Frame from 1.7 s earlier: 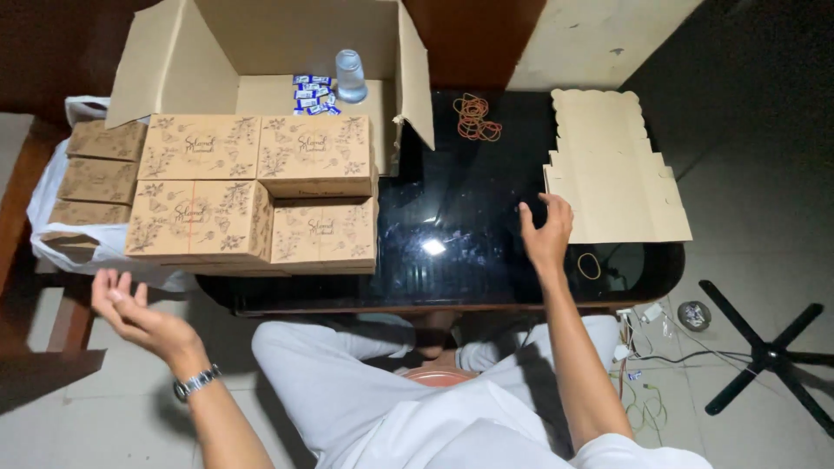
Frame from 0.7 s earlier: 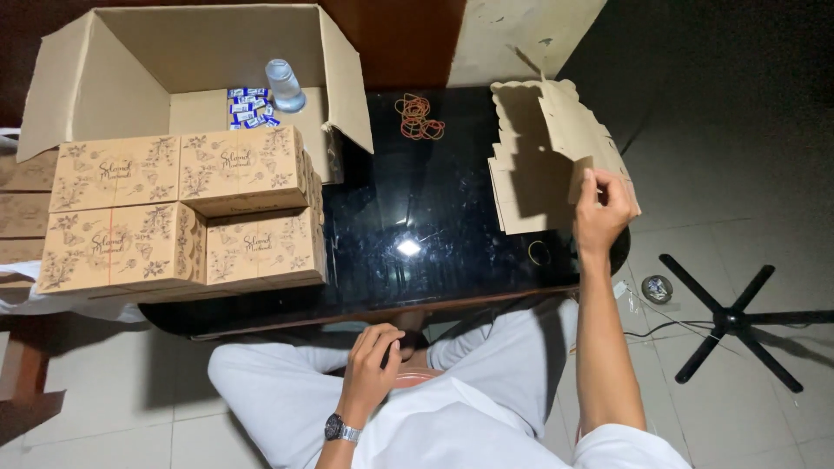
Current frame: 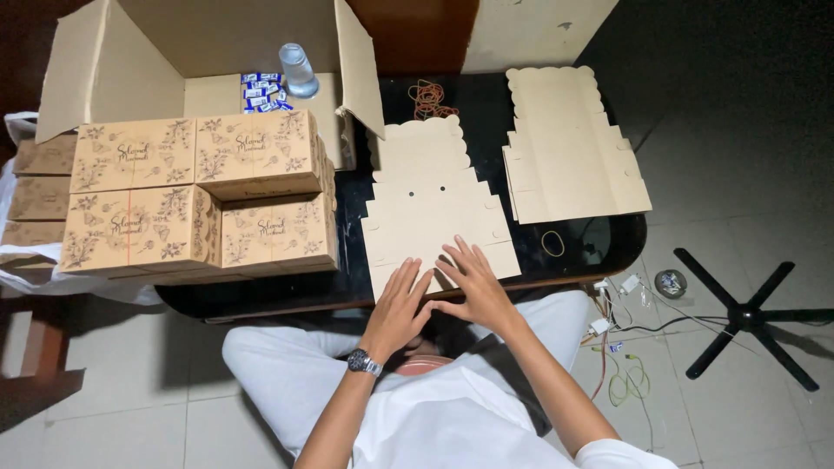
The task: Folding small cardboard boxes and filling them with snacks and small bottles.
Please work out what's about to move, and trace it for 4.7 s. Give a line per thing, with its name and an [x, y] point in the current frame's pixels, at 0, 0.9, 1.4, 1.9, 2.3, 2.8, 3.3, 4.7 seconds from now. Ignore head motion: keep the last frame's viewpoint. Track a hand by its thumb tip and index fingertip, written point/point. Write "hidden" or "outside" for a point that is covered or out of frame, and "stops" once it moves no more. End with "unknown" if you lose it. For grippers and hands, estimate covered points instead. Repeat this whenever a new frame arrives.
brown die-cut cardboard box blank: [431, 212] [437, 218] [444, 222] [450, 221] [439, 223] [433, 232] stops
left hand: [434, 302]/[434, 271] [438, 297]/[436, 265] [448, 289]/[446, 261] [439, 297]/[446, 268] [427, 294]/[428, 265] [404, 293]/[407, 292] [469, 323]/[475, 285] [455, 293]/[455, 284]
right hand: [433, 305]/[434, 264] [461, 293]/[461, 265] [447, 280]/[458, 256] [462, 296]/[460, 263] [464, 299]/[459, 267] [495, 291]/[493, 289] [498, 268]/[500, 268] [444, 305]/[454, 280]

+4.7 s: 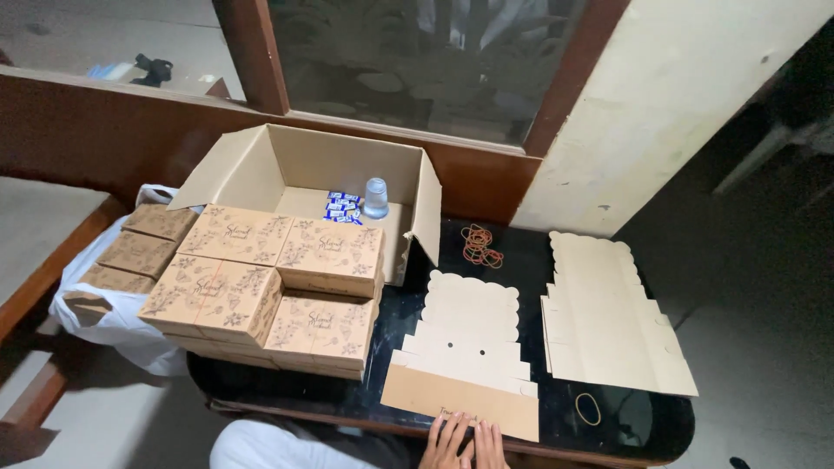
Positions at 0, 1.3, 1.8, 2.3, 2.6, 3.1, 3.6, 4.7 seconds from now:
brown die-cut cardboard box blank: [464, 362] [465, 358] [466, 356] [466, 357] [467, 357] [469, 359] [462, 392] [463, 361]
left hand: [479, 441]/[480, 431] [467, 443]/[475, 424] [426, 433]/[429, 404] [409, 432]/[411, 401] [407, 434]/[409, 404] [427, 436]/[424, 390] [397, 461]/[431, 413] [466, 433]/[480, 412]
right hand: [463, 454]/[478, 426] [479, 446]/[481, 424] [483, 441]/[480, 421] [523, 446]/[522, 428] [536, 452]/[537, 432] [503, 451]/[527, 422] outside/[503, 418] [517, 407]/[528, 393]

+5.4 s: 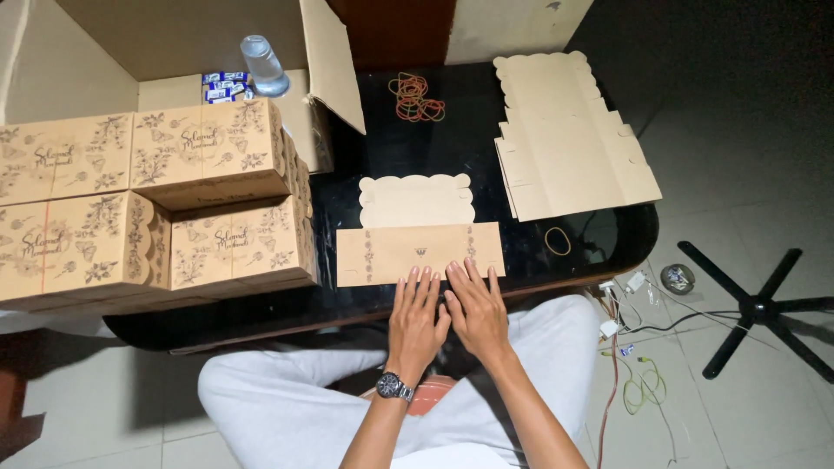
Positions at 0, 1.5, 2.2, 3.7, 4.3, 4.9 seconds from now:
left hand: [444, 305]/[441, 277] [405, 279]/[378, 283] [392, 234]/[416, 177] [461, 219]/[465, 188] [399, 240]/[423, 198] [395, 277]/[378, 205]
right hand: [446, 292]/[447, 268] [468, 273]/[473, 260] [466, 250]/[419, 179] [472, 256]/[462, 207] [461, 264]/[453, 195] [451, 227]/[456, 204]

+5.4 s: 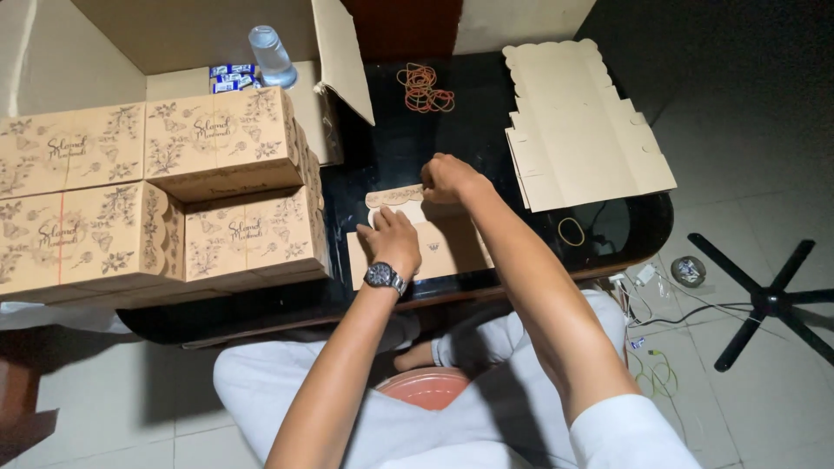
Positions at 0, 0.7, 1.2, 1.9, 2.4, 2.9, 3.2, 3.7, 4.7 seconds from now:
brown die-cut cardboard box blank: [422, 232] [436, 236] [446, 252] [444, 246] [442, 246] [443, 246] [439, 247] [438, 246] [442, 229]
left hand: [413, 271]/[395, 216] [438, 302]/[446, 279] [440, 308]/[442, 281] [429, 238]/[420, 206] [431, 229]/[416, 200] [441, 227]/[419, 202] [486, 220]/[473, 195] [408, 234]/[389, 207] [452, 281]/[456, 271]
right hand: [423, 195]/[424, 186] [447, 164]/[431, 153] [454, 253]/[442, 237] [419, 236]/[417, 206] [453, 224]/[460, 195] [461, 223]/[473, 193] [469, 220]/[472, 194] [441, 243]/[451, 204] [455, 184]/[434, 173]

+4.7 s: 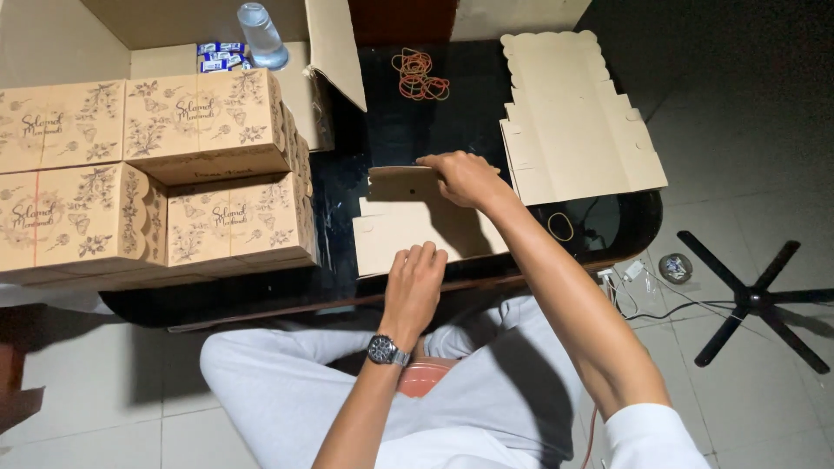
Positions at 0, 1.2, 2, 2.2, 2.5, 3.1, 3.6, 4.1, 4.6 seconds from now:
brown die-cut cardboard box blank: [427, 221] [431, 228] [426, 241] [426, 237] [433, 239] [433, 211] [427, 211] [421, 216] [421, 207]
left hand: [435, 273]/[439, 264] [416, 221]/[402, 194] [378, 224]/[379, 207] [363, 251]/[365, 232] [378, 266]/[355, 233] [464, 270]/[456, 241] [439, 267]/[438, 241] [380, 301]/[367, 292] [441, 292]/[422, 258]
right hand: [442, 176]/[422, 165] [419, 228]/[420, 203] [459, 284]/[453, 255] [460, 273]/[454, 258] [469, 187]/[460, 191] [511, 266]/[531, 255] [472, 276]/[473, 266] [462, 290]/[470, 271] [521, 221]/[497, 219]

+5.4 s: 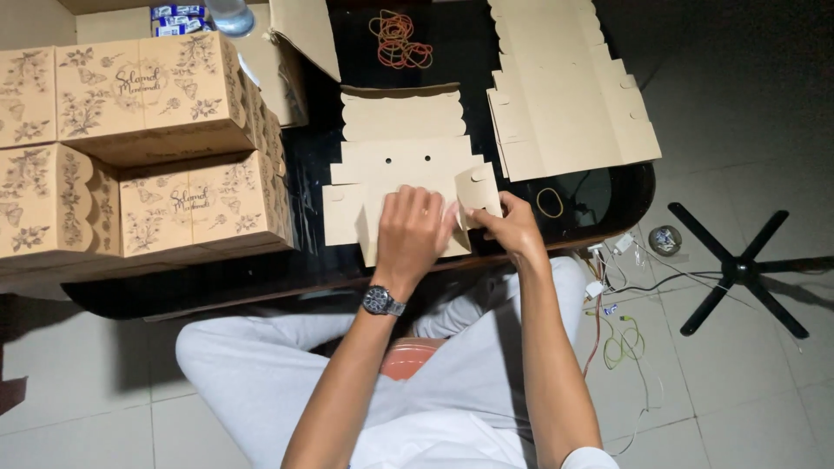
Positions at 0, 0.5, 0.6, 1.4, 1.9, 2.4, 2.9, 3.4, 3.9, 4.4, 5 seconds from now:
brown die-cut cardboard box blank: [408, 186] [404, 187] [403, 183] [398, 182] [389, 188] [385, 189] [386, 195] [382, 201] [391, 196] stops
left hand: [454, 208]/[435, 208] [466, 250]/[457, 255] [448, 226]/[447, 237] [450, 211]/[449, 215] [447, 212]/[448, 214] [441, 218]/[447, 213] [435, 222]/[447, 214] [333, 280]/[337, 277] [355, 248]/[335, 248] [367, 248]/[327, 238] [363, 237]/[333, 224]
right hand: [468, 213]/[480, 206] [471, 227]/[471, 214] [469, 232]/[468, 219] [452, 215]/[452, 216] [450, 218]/[451, 218] [445, 218]/[448, 210] [448, 224]/[451, 212] [369, 261]/[377, 233] [384, 236]/[384, 228] [374, 242]/[390, 228] [379, 241]/[381, 249]

